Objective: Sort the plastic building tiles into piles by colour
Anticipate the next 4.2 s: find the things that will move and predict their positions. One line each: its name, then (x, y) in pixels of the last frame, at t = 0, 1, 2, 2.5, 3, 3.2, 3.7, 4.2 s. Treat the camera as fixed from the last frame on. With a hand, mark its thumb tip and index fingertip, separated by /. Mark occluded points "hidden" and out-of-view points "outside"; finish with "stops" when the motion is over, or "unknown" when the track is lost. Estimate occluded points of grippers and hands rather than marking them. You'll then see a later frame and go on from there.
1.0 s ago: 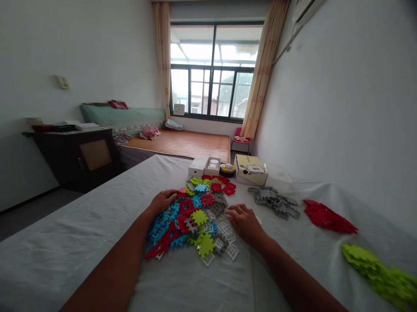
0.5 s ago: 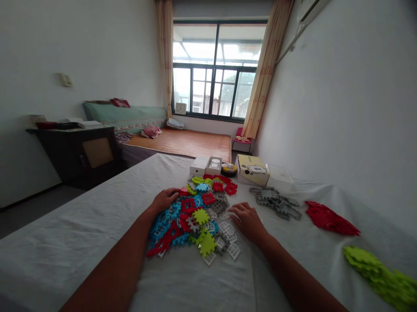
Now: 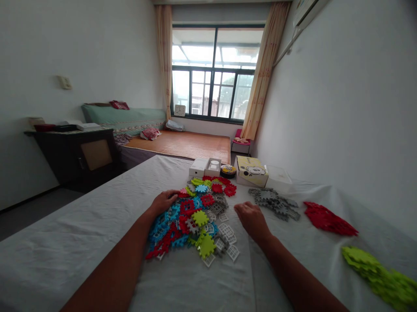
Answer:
white lattice tile: (231, 237) (231, 237) (233, 231) (235, 229) (234, 229) hidden hidden hidden
white lattice tile: (226, 230) (226, 230) (232, 225) (250, 216) hidden hidden hidden hidden
right hand: (237, 210)/(235, 211) (232, 224)/(228, 219) (229, 231)/(224, 222) (252, 210)/(251, 211) (232, 231)/(230, 229) (240, 215)/(237, 215) (240, 215)/(234, 214) (228, 231)/(226, 226)

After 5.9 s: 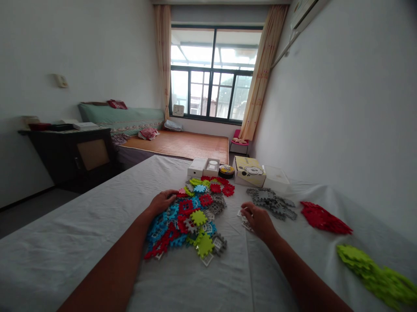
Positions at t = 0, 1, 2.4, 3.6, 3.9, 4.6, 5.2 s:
white lattice tile: (218, 244) (217, 239) (248, 215) hidden hidden hidden hidden
white lattice tile: hidden hidden hidden hidden hidden (222, 224) (240, 211)
right hand: (243, 212)/(240, 210) (219, 251)/(215, 231) (247, 212)/(243, 210) (236, 216)/(230, 211) (240, 211)/(235, 204) (226, 231)/(222, 226) (242, 210)/(239, 207)

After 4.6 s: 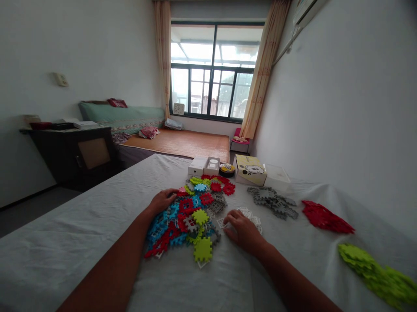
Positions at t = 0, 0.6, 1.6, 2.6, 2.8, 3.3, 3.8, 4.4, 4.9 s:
white square frame tile: (201, 261) (201, 261) (201, 261) (201, 261) (201, 261) (203, 245) (211, 254) (250, 213) hidden
white lattice tile: (222, 223) (241, 210) hidden hidden hidden hidden hidden hidden hidden
lime green square tile: (203, 249) (203, 249) (203, 249) (203, 249) (202, 246) (206, 227) (201, 239) stops
right hand: (226, 230)/(223, 224) (243, 208)/(240, 206) (227, 229)/(221, 220) (216, 249)/(212, 232) (208, 257)/(201, 240) (206, 258)/(203, 248) (211, 254)/(210, 252) (244, 207)/(243, 207) (225, 222)/(221, 214)

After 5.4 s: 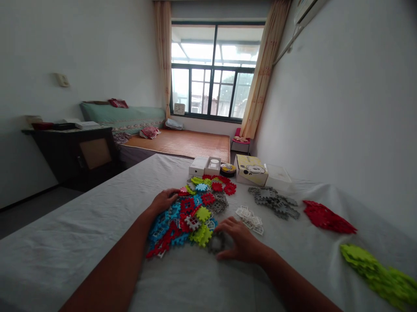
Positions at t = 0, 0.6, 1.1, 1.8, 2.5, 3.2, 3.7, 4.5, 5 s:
lime green toothed tile: (203, 214) (203, 214) (203, 214) (203, 214) (203, 214) (203, 214) (208, 220) (187, 256) (187, 256)
grey square frame tile: (217, 243) (218, 252) stops
right hand: (219, 259)/(215, 233) (222, 229)/(220, 224) (217, 231)/(215, 223) (213, 234)/(211, 219) (219, 220)/(217, 221) (210, 234)/(206, 221) (215, 227)/(209, 225) (248, 208)/(246, 209) (217, 237)/(215, 229)

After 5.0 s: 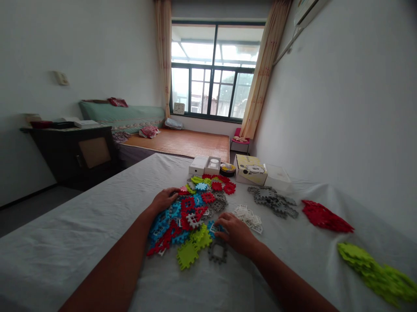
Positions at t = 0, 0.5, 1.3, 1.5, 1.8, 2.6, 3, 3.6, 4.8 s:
white lattice tile: (218, 229) (215, 227) (215, 228) (218, 224) (250, 213) hidden hidden hidden hidden
blue square tile: (214, 230) (214, 230) (214, 230) (214, 230) (214, 230) (212, 225) (222, 223) (267, 194) (295, 244)
right hand: (217, 235)/(215, 228) (218, 234)/(219, 227) (219, 236)/(219, 228) (221, 223)/(221, 223) (252, 208)/(248, 209) (217, 232)/(214, 229) (226, 217)/(222, 217) (274, 193)/(273, 194) (295, 232)/(297, 237)

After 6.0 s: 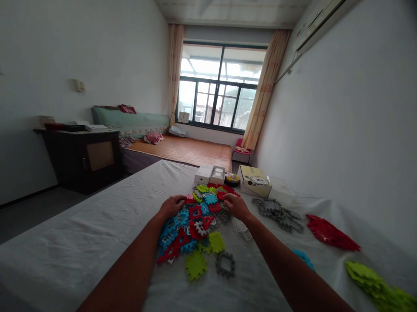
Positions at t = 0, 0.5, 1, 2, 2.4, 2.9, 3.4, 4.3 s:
blue toothed tile: (210, 198) (209, 198) (206, 197) (296, 250) (300, 255) (308, 259) stops
lime green square tile: (216, 243) (216, 243) (216, 243) (216, 243) (216, 243) (216, 240) (221, 220) (221, 219)
left hand: (184, 201)/(187, 199) (182, 194)/(184, 197) (184, 197)/(185, 200) (184, 197)/(184, 198) (185, 196)/(185, 196) (177, 189)/(178, 190) (186, 194)/(188, 196) (188, 195)/(187, 197)
right hand: (225, 201)/(222, 199) (208, 202)/(214, 195) (212, 203)/(211, 194) (300, 250)/(288, 237) (294, 258)/(287, 246) (216, 256)/(214, 230) (232, 210)/(230, 209) (260, 225)/(259, 219)

